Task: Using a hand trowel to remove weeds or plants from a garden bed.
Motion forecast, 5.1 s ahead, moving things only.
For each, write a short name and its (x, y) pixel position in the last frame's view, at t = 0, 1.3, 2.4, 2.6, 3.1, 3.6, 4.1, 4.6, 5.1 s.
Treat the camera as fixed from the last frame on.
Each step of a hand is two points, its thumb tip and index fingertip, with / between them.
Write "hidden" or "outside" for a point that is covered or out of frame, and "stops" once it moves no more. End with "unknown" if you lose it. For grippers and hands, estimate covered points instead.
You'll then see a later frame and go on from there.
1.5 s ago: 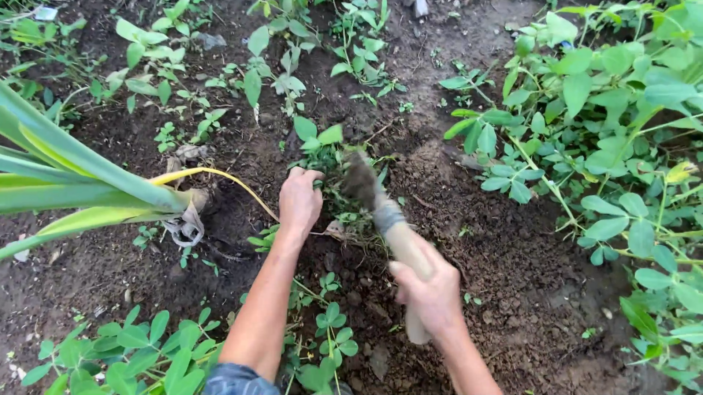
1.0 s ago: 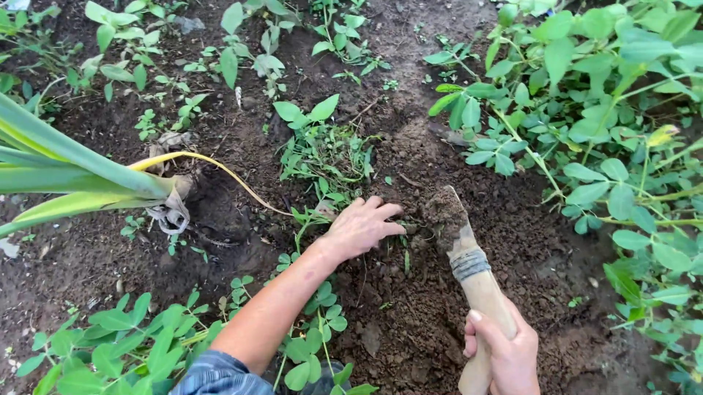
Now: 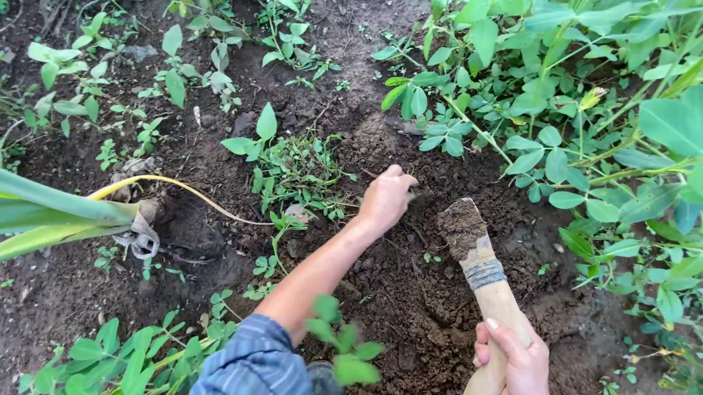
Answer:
wooden-handled hand trowel: (488, 285) (495, 299) (466, 282) (463, 281) (456, 280) (440, 288) (462, 268) (417, 269) outside
small weed sprigs: (412, 192) (431, 192) (396, 189) (388, 191) (369, 190) (386, 194) (377, 180) (328, 143) hidden
left hand: (404, 191)/(415, 187) (416, 200)/(416, 199) (398, 217)/(392, 200) (381, 196)/(386, 196) (365, 191)/(366, 190) (379, 205)/(378, 203) (372, 185)/(382, 174) (342, 174)/(345, 158) (522, 272)/(523, 266)
right hand: (490, 321)/(491, 305) (499, 337)/(495, 327) (469, 322)/(469, 306) (468, 318)/(469, 300) (452, 316)/(455, 298) (438, 317)/(438, 299) (448, 304)/(462, 276) (418, 307)/(425, 273) outside

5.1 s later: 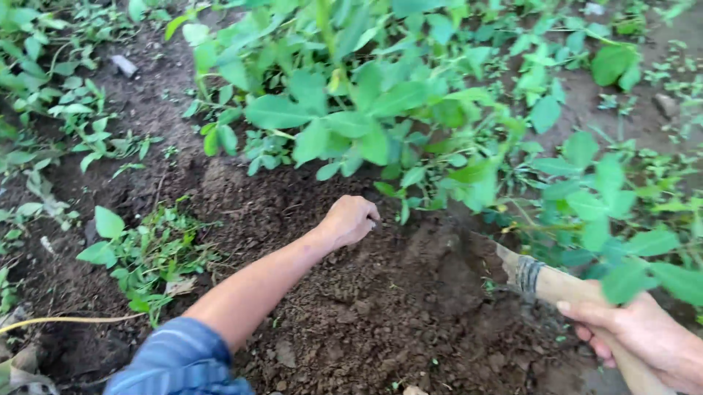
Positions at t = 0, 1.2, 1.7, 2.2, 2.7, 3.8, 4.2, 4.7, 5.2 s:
wooden-handled hand trowel: (543, 282) (469, 239) (457, 228) (493, 248) (463, 217) (521, 336) (577, 363) (581, 356) (580, 353)
bunch of leafy weeds: (445, 165) (411, 133) (396, 121) (389, 122) (450, 123) (442, 193) (531, 218) (491, 192) (506, 202)
left hand: (375, 228)/(375, 223) (366, 172)/(367, 162) (377, 180)/(383, 183) (382, 182)/(390, 173) (410, 178)/(417, 159) (418, 256)/(423, 242) (515, 274)/(499, 252) (469, 243)/(470, 233) (472, 243)/(471, 232)
right hand: (564, 310)/(586, 320) (481, 255)/(475, 259) (465, 244)/(459, 247) (507, 275)/(500, 274) (469, 239)/(468, 238) (534, 372)/(525, 347) (595, 391)/(578, 386) (602, 386)/(583, 377) (597, 386)/(582, 375)

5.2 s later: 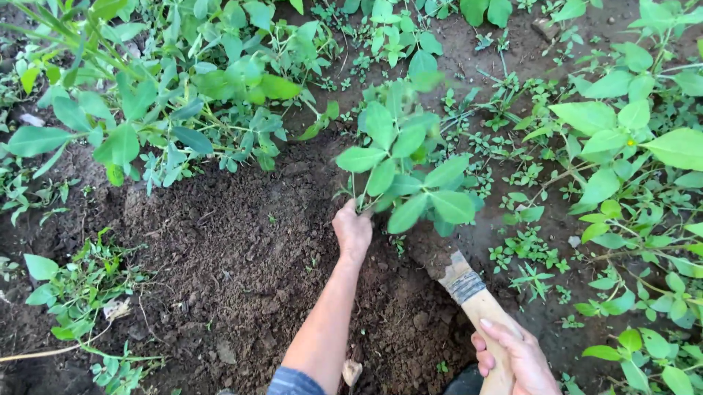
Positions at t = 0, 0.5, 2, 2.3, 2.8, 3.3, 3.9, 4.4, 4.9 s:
wooden-handled hand trowel: (472, 295) (457, 307) (523, 363) (550, 393) (520, 381) (529, 342) (544, 339) (559, 340) hidden
bunch of leafy weeds: (384, 165) (394, 206) (467, 224) (508, 232) (460, 192) (476, 197) (525, 200) (478, 164) (541, 195)
left hand: (370, 211)/(367, 201) (397, 246)/(398, 230) (454, 268)/(457, 252) (510, 269)/(516, 264) (453, 242)/(451, 230) (471, 239)/(472, 231) (523, 260)/(528, 243) (467, 219)/(463, 204) (521, 241)/(526, 236)
right hand: (483, 323)/(479, 316) (467, 333)/(463, 329) outside/(532, 371) outside outside (530, 375)/(539, 353) (551, 360)/(538, 357) (553, 372)/(569, 356) unknown

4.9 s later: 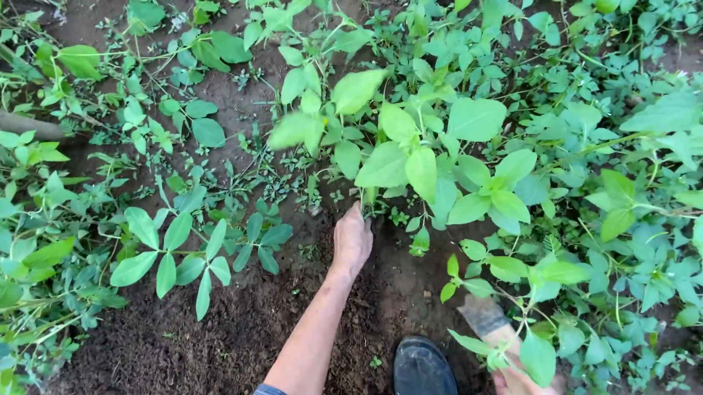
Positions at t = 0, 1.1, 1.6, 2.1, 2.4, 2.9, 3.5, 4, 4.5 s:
wooden-handled hand trowel: hidden (462, 290) (450, 304) (495, 322) (468, 276) (461, 276) (453, 276) (426, 261) (419, 289)
bunch of leafy weeds: (357, 170) (389, 153) (347, 170) (344, 161) (430, 150) (325, 154) (403, 100) (395, 83) (449, 130)
left hand: (367, 215)/(370, 208) (414, 207)/(410, 190) (402, 218)/(394, 209) (407, 211)/(405, 205) (443, 215)/(446, 197) (374, 201)/(378, 199) (423, 174)/(415, 159) (427, 152)/(414, 171) (457, 218)/(460, 197)

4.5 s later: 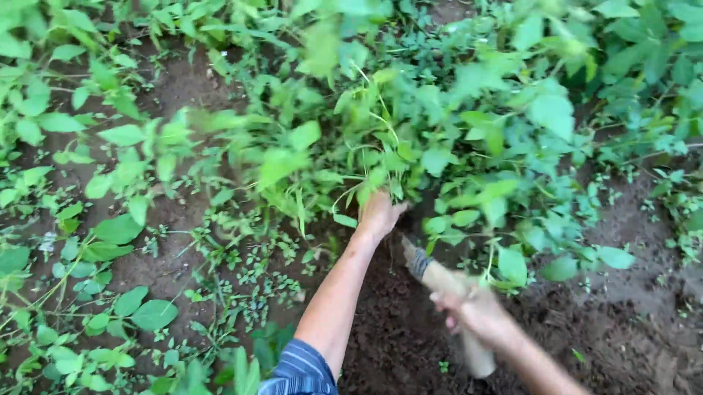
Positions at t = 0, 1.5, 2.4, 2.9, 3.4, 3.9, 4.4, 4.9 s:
wooden-handled hand trowel: (429, 272) (504, 314) (616, 363) (557, 324) (567, 345) (575, 322) (579, 327) (560, 291)
bunch of leafy weeds: (351, 148) (330, 163) (444, 223) (458, 223) (413, 234) (486, 215) (390, 219) (435, 189)
left hand: (409, 201)/(398, 186) (391, 223)/(384, 213) (455, 262)/(452, 251) (453, 266)/(450, 255) (441, 271)/(443, 272) (500, 264)/(492, 248) (435, 260)/(426, 250) (461, 233)/(445, 224)
right hand: (435, 298)/(440, 288) (513, 330)/(506, 329) (643, 381)/(634, 388) (580, 333)/(562, 334) (587, 366)/(582, 336) (590, 336)/(571, 336) (592, 350)/(581, 339) (573, 313)/(564, 309)

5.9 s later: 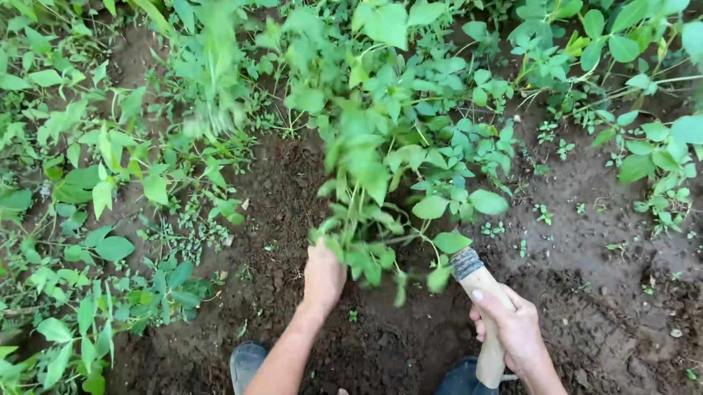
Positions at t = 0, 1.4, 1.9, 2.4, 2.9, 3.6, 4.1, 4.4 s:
wooden-handled hand trowel: (471, 273) (428, 288) (483, 306) (488, 312) (516, 314) (533, 341) (520, 311) (527, 306)
bunch of leafy weeds: (373, 214) (366, 174) (418, 223) (457, 204) (370, 147) (442, 165) (486, 185) (413, 134)
left hand: (340, 258)/(334, 240) (349, 217)/(349, 202) (380, 271)/(378, 257) (423, 245)/(421, 236) (398, 216)/(389, 220) (456, 219)/(442, 220) (461, 233)/(456, 226) (440, 196)/(434, 191)
right hand: (477, 292)/(475, 292) (438, 311)/(436, 301) (494, 329)/(489, 328) (506, 339)/(494, 335) (522, 344)/(516, 344) (546, 363)/(529, 356) (524, 335)/(523, 328) (535, 328)/(523, 322)

